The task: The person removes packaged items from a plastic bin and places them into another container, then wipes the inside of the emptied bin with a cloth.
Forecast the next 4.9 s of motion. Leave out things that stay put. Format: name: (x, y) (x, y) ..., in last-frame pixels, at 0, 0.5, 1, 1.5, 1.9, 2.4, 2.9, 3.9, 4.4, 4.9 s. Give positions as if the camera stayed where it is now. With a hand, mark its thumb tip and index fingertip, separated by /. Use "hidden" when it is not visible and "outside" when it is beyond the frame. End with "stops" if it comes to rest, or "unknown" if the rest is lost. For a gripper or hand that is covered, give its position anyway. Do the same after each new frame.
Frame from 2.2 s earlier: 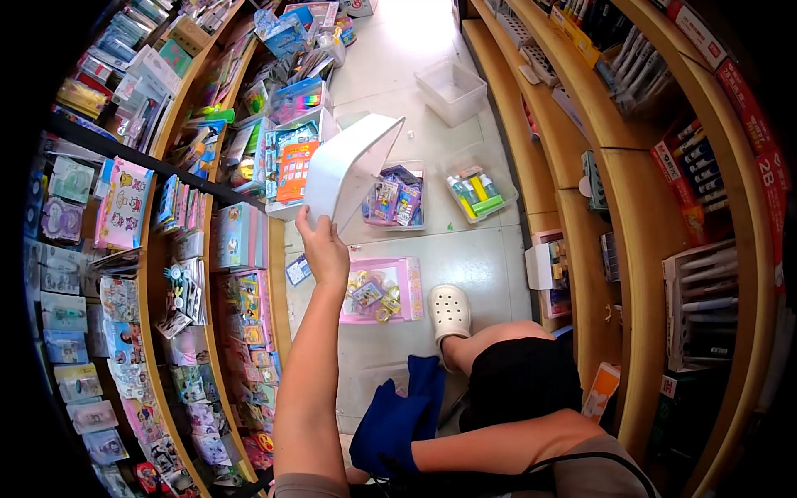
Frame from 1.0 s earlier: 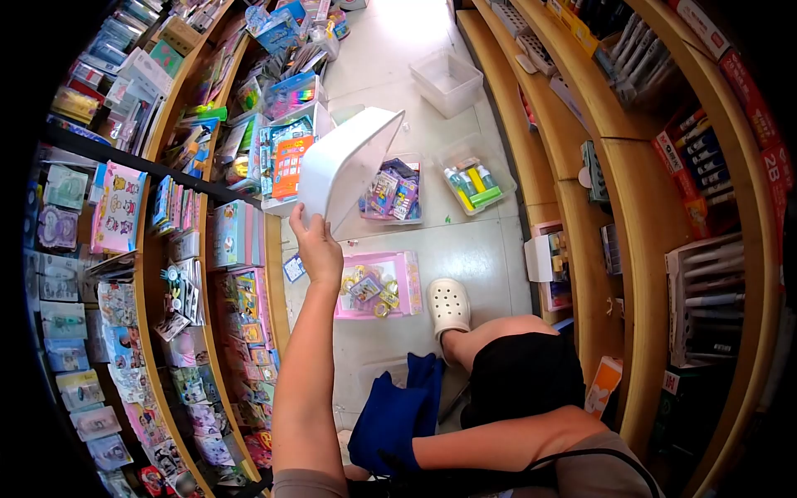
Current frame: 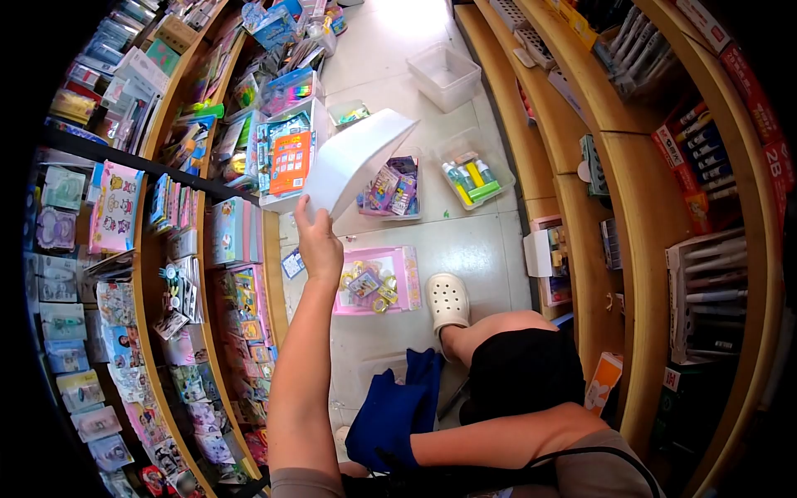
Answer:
white plastic bin: (355, 162) (357, 147) (363, 143) (362, 154) (365, 156) (363, 160) (358, 160) (282, 251) (297, 367) (284, 397)
blue cloth: (392, 415) (394, 410) (393, 407) (394, 406) (394, 405) (394, 406) (392, 407) (376, 377) (346, 410) (387, 409)
left hand: (325, 223)/(327, 219) (326, 205)/(326, 203) (330, 201)/(330, 199) (327, 210)/(330, 204) (327, 211)/(330, 204) (323, 214)/(327, 209) (317, 221)/(322, 213) (273, 309)/(271, 301) (294, 413)/(295, 408) (288, 428)/(288, 422)
right hand: (358, 454)/(361, 448) (357, 452)/(359, 447) (358, 448)/(360, 443) (355, 448)/(357, 443) (356, 447)/(358, 443) (357, 447)/(359, 442) (356, 446)/(358, 441) (345, 399)/(332, 389) (333, 431)/(320, 405) (371, 421)/(380, 408)

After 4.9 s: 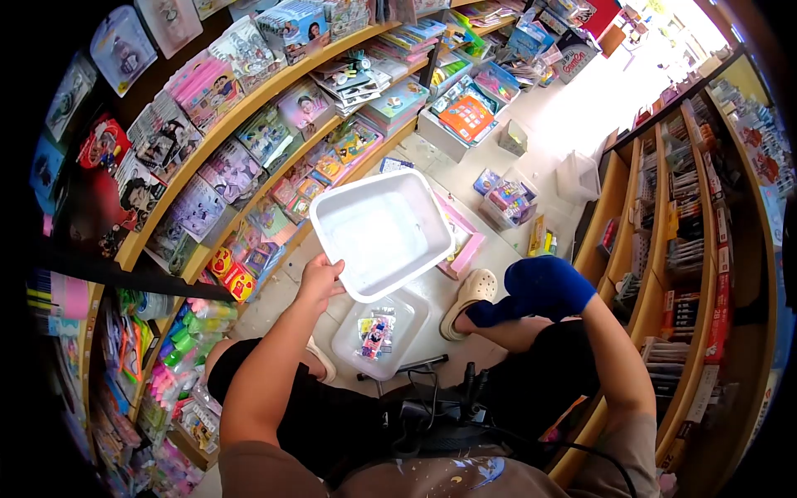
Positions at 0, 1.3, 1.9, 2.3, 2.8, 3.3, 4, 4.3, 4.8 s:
white plastic bin: (381, 234) (385, 241) (368, 228) (372, 217) (374, 214) (375, 210) (362, 204) (362, 204) (370, 207)
blue cloth: (538, 291) (517, 307) (487, 295) (477, 301) (471, 282) stops
left hand: (343, 261)/(345, 257) (347, 266)/(347, 261) (333, 261)/(332, 260) (334, 250)/(334, 248) (335, 252)/(335, 250) (327, 246)/(324, 240) (303, 249)/(304, 241) (306, 247)/(305, 238) (321, 242)/(320, 236)
right hand: (520, 293)/(530, 289) (499, 321)/(482, 312) (479, 319)/(480, 304) (471, 315)/(477, 311) (407, 317)/(412, 316) (372, 330)/(390, 329) (367, 317)/(370, 318) (440, 246)/(447, 243) (442, 239)/(449, 227)

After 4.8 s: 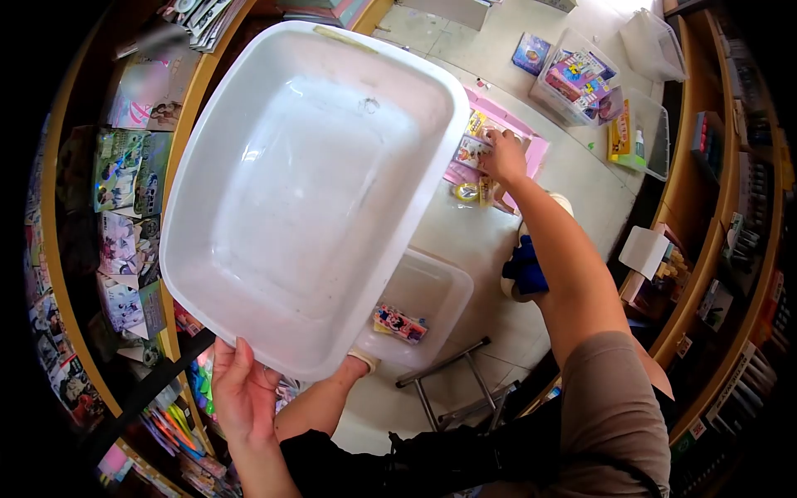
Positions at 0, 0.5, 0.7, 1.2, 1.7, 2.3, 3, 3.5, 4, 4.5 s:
white plastic bin: (311, 193) (307, 199) (307, 204) (313, 206) (311, 200) (321, 216) (312, 223) (309, 223) (306, 222) (285, 231)
cartoon card packet: (472, 152) (424, 267) (418, 310) stops
yellow tape packet: (470, 192) (470, 192) (470, 192) (453, 213) (391, 300) (391, 300) (391, 300) (391, 300) (391, 300) hidden
bunch of yellow tape packets: (477, 124) (477, 124) (477, 124) (477, 124) (477, 124) (477, 129) (433, 133) (418, 242) (415, 289) (415, 289)
pink stationery packet: hidden (473, 172) (473, 172) (473, 172) (473, 172) (473, 172) (473, 172) (473, 172) (467, 169) (440, 226)
left hand: (237, 337)/(238, 312) (231, 347)/(231, 319) (232, 352)/(233, 321) (241, 346)/(241, 317) (238, 345)/(238, 318) (256, 342)/(258, 318) (255, 337)/(256, 320) unknown
right hand: (483, 160)/(489, 137) (433, 268)/(429, 247) (431, 279)/(429, 261) (457, 218)/(448, 207) (452, 200)/(453, 182) (502, 145)/(507, 141) (438, 144)/(443, 127) (424, 239)/(422, 232) (433, 202)/(447, 170) (452, 236)/(442, 222)

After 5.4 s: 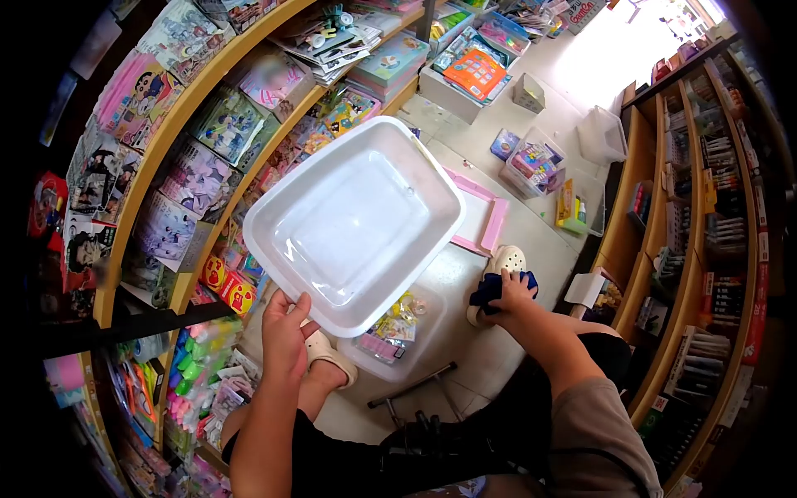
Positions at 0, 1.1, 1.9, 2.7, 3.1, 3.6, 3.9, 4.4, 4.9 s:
white plastic bin: (354, 225) (411, 315) (430, 416) (428, 451) (427, 441) (422, 439) (393, 417) (391, 382) (448, 387)
blue cloth: (502, 291) (715, 397) (448, 495) (467, 449) (472, 459) (490, 393) (471, 376) (464, 374) (548, 426)
left hand: (306, 294)/(306, 287) (326, 353)/(311, 335) (376, 420)/(348, 402) (376, 462)/(341, 421) (361, 465)/(327, 434) (349, 469)/(319, 443) (331, 457)/(299, 430) (337, 439)/(299, 413) (325, 398)/(335, 340)
right hand: (496, 302)/(507, 271) (756, 311)/(743, 304) (361, 415)/(356, 400) (480, 342)/(479, 325) (445, 349)/(448, 329) (555, 304)/(550, 301) (509, 329)/(512, 324) (467, 337)/(461, 327) (563, 360)/(553, 343)

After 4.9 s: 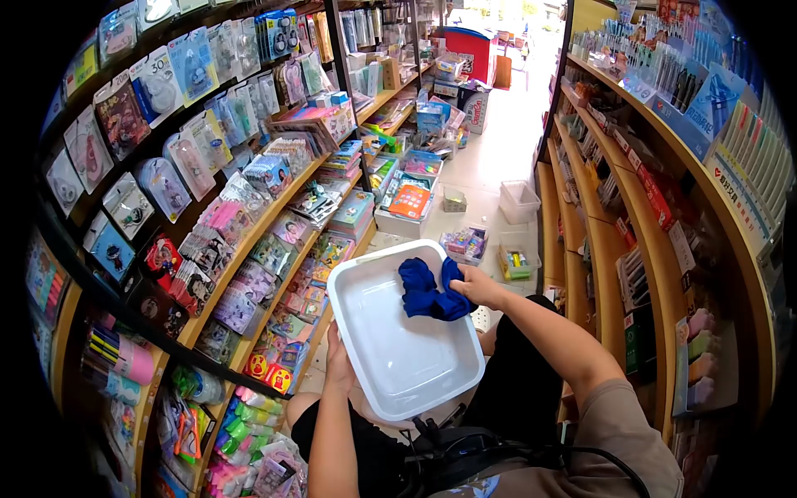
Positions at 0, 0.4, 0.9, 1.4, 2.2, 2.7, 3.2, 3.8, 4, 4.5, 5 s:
white plastic bin: (405, 329) (387, 332) (352, 316) (349, 318) (350, 313) (336, 313) (354, 313) (402, 330) (407, 332) (425, 336) (425, 333)
blue cloth: (432, 291) (405, 301) (384, 309) (384, 313) (399, 323) (380, 344) (401, 348) (420, 333) (415, 338) (422, 339) (409, 335)
left hand: (339, 330)/(343, 317) (344, 342)/(342, 328) (319, 333)/(307, 318) (320, 336)/(311, 324) (320, 333)/(314, 324) (306, 337)/(306, 330) (322, 332)/(319, 323) (373, 344)/(364, 329) (377, 341)/(369, 324) (378, 344)/(381, 334) (377, 341)/(380, 330)
right hand: (450, 285)/(446, 284) (417, 275)/(424, 267) (423, 308)/(437, 306) (434, 317)/(446, 320) (435, 318)/(443, 324) (403, 363)/(401, 372) (406, 315)/(396, 315) (387, 285)/(397, 276) (369, 304)/(376, 300) (384, 305)/(391, 291) (364, 300)/(373, 289)

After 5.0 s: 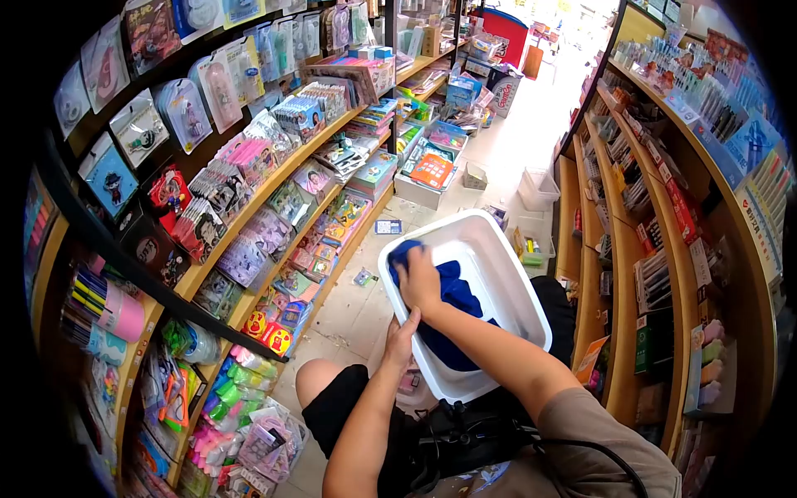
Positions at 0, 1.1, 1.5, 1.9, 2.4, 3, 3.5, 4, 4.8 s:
white plastic bin: (464, 305) (456, 301) (452, 302) (449, 300) (447, 302) (440, 296) (438, 297) (429, 299) (441, 309)
blue cloth: (446, 305) (453, 309) (444, 319) (450, 311) (450, 312) (442, 313) (438, 338) (440, 300) (458, 318)
left hand: (414, 308)/(413, 297) (405, 307)/(406, 297) (404, 306)/(406, 300) (396, 305)/(402, 295) (388, 306)/(398, 298) (361, 308)/(389, 293) (359, 301)/(389, 288) (363, 301)/(379, 290) (402, 315)/(393, 294)
right hand: (401, 263)/(412, 251) (415, 266)/(424, 255) (408, 287)/(395, 270) (442, 261)/(435, 250) (414, 309)/(400, 293) (422, 279)/(409, 265) (410, 372)/(400, 361) (403, 311)/(387, 288) (452, 275)/(447, 256)

